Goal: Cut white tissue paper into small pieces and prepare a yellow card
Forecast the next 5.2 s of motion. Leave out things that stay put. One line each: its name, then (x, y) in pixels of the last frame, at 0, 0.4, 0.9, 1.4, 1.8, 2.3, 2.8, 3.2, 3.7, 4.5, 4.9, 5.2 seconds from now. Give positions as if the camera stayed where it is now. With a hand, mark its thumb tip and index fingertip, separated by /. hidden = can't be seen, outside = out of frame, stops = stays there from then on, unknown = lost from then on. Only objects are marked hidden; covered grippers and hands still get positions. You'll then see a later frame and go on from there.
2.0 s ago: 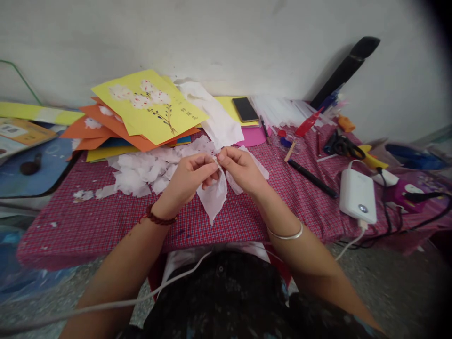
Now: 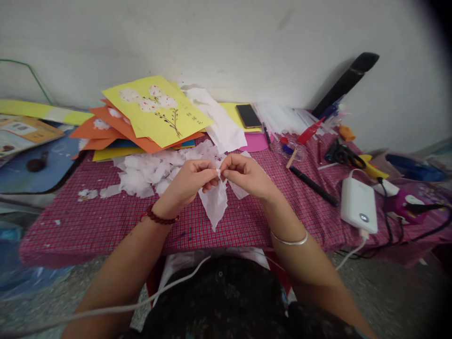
white tissue paper sheet: (215, 201) (215, 201) (217, 202) (217, 201) (217, 202) (217, 202) (218, 203) (215, 200) (234, 231) (252, 256) (261, 272) (255, 258)
left hand: (217, 176)/(216, 180) (218, 177)/(217, 181) (219, 179)/(219, 183) (221, 182)/(220, 184) (221, 181)/(220, 183) (219, 179)/(219, 183) (221, 174)/(218, 185) (219, 173)/(215, 184) (227, 229)/(225, 248) (235, 254)/(237, 267) (275, 274)/(253, 244) (242, 251)/(231, 255)
right hand: (221, 174)/(223, 175) (218, 177)/(221, 177) (219, 176)/(225, 177) (220, 176)/(225, 176) (221, 176)/(226, 176) (221, 176)/(225, 177) (213, 181)/(226, 178) (217, 174)/(225, 175) (243, 224)/(246, 226) (258, 249)/(268, 258) (262, 266)/(276, 272) (274, 266)/(283, 265)

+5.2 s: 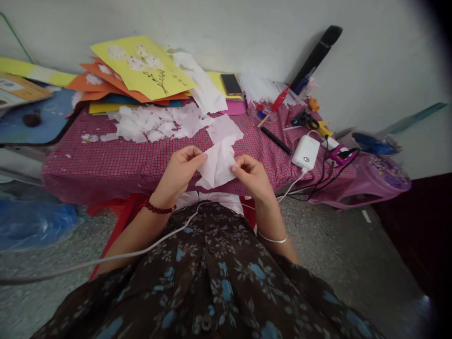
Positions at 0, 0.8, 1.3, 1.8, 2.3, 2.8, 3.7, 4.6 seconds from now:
white tissue paper sheet: (218, 164) (230, 177) (236, 181) (230, 184) (221, 180) (220, 186) (217, 182) (217, 182)
left hand: (209, 157)/(203, 161) (222, 176)/(219, 179) (229, 177)/(224, 181) (231, 186)/(227, 167) (204, 174)/(203, 174) (206, 177)/(204, 177) (211, 175)/(205, 169) (214, 187)/(211, 181)
right hand: (229, 167)/(237, 171) (232, 169)/(234, 171) (240, 171)/(247, 175) (234, 173)/(239, 177) (241, 170)/(244, 173) (230, 175)/(233, 177) (224, 175)/(227, 156) (221, 173)/(221, 175)

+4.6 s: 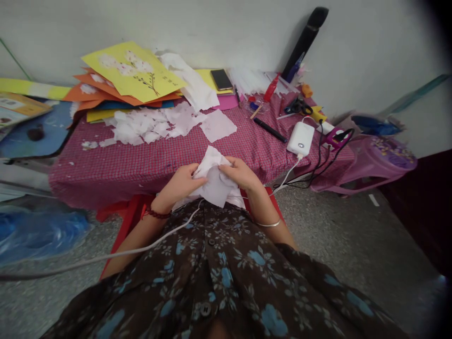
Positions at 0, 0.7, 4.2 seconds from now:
white tissue paper sheet: (213, 176) (206, 154) (228, 174)
left hand: (210, 181)/(208, 176) (201, 163)/(197, 154) (211, 179)/(217, 174)
right hand: (216, 166)/(217, 169) (217, 163)/(217, 160) (201, 169)/(198, 164)

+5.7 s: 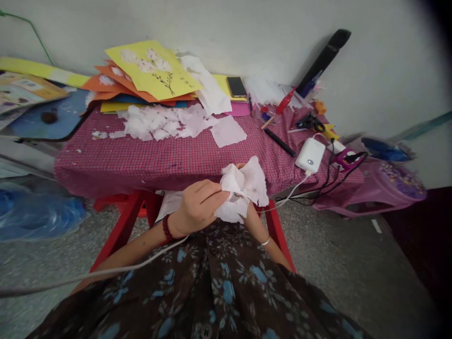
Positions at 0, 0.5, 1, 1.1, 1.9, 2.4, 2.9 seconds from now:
white tissue paper sheet: (241, 189) (202, 167) (203, 176) (201, 177) (195, 183) stops
left hand: (227, 202)/(231, 200) (196, 171)/(196, 165) (155, 155)/(168, 163) (166, 176)/(181, 180) (183, 194)/(179, 177) (172, 189)/(168, 175) (166, 191)/(163, 177)

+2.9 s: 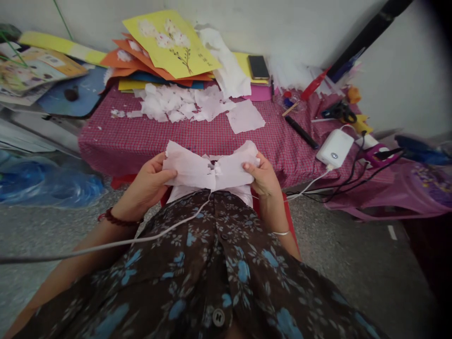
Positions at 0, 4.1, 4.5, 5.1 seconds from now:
white tissue paper sheet: (212, 167) (205, 125) (187, 133) (199, 117)
black scissors: (340, 112) hidden hidden (258, 136)
left hand: (182, 171)/(179, 158) (187, 122)/(187, 113) (168, 132)/(168, 124) (197, 112)/(205, 116)

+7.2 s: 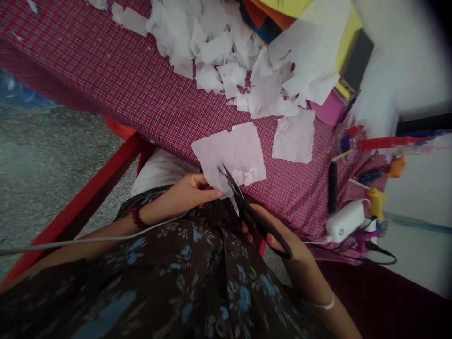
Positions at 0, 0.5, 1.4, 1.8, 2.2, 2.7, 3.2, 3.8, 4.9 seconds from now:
white tissue paper sheet: (230, 157) (231, 157) (228, 157) (226, 155) (232, 154) (235, 152) (235, 152) (241, 150) (179, 69)
black scissors: (247, 209) (250, 207) (237, 196) (236, 197) (230, 186) (240, 198) (306, 188) (308, 175) (304, 187)
narrow white tissue strip: hidden hidden hidden hidden (204, 167) (181, 138) (124, 14) (107, 35) (107, 35)
left hand: (226, 195)/(224, 196) (217, 170)/(202, 191) (217, 178)/(202, 198) (217, 177)/(202, 197) (217, 185)/(202, 201) (199, 179)/(201, 185) (102, 49)/(112, 65) (229, 129)/(242, 112) (198, 121)/(194, 100)
right hand: (270, 240)/(240, 209) (272, 238)/(244, 213) (246, 216)/(232, 197) (253, 222)/(229, 197) (241, 202)/(223, 190) (263, 229)/(221, 195) (319, 225)/(270, 190) (323, 203)/(288, 177) (322, 220)/(286, 182)

